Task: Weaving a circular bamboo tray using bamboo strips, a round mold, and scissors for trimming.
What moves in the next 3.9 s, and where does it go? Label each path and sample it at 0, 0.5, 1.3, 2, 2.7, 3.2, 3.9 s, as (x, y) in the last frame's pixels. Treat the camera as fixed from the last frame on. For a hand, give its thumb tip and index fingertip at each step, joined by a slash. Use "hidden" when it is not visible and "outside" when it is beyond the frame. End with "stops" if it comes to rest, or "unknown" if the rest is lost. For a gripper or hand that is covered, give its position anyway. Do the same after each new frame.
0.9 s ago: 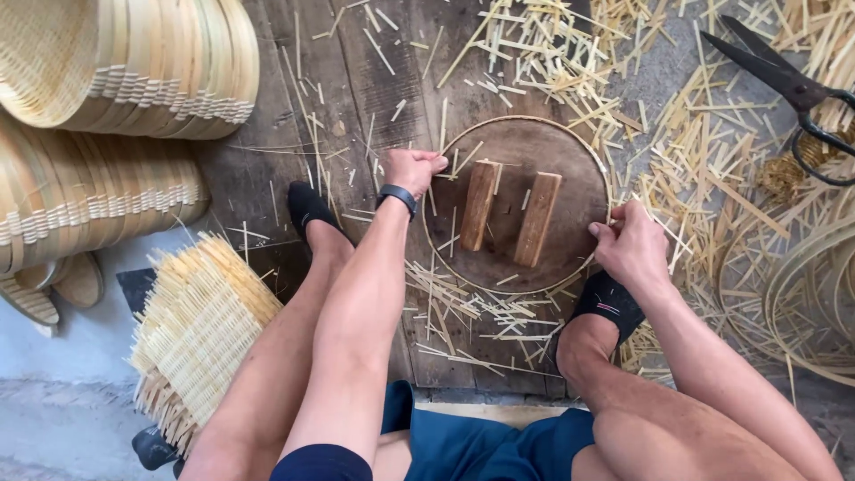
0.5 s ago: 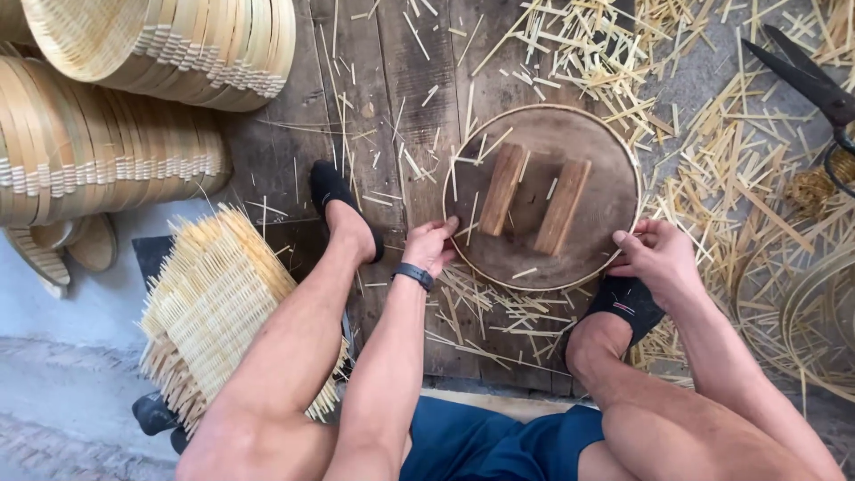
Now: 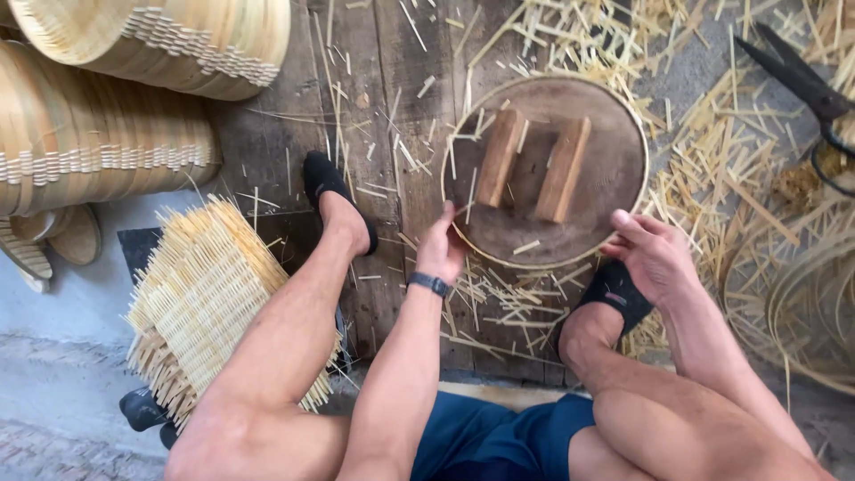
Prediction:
round wooden mold with two handles: (544, 171) (537, 162) (595, 102) (578, 116) (530, 133) (533, 166) (539, 148)
round woven bamboo tray: (544, 172) (537, 162) (590, 74) (573, 87) (528, 105) (527, 133) (405, 115)
left hand: (449, 206)/(465, 206) (495, 234)/(491, 230) (550, 92)/(539, 69) (520, 90)/(524, 76) (537, 69)/(523, 72) (470, 168)/(473, 122) (271, 46)/(297, 62)
right hand: (623, 214)/(622, 218) (588, 220)/(593, 240) (568, 135)/(556, 114) (568, 133)/(556, 118) (481, 165)/(481, 154) (528, 197)/(526, 168) (582, 207)/(562, 193)

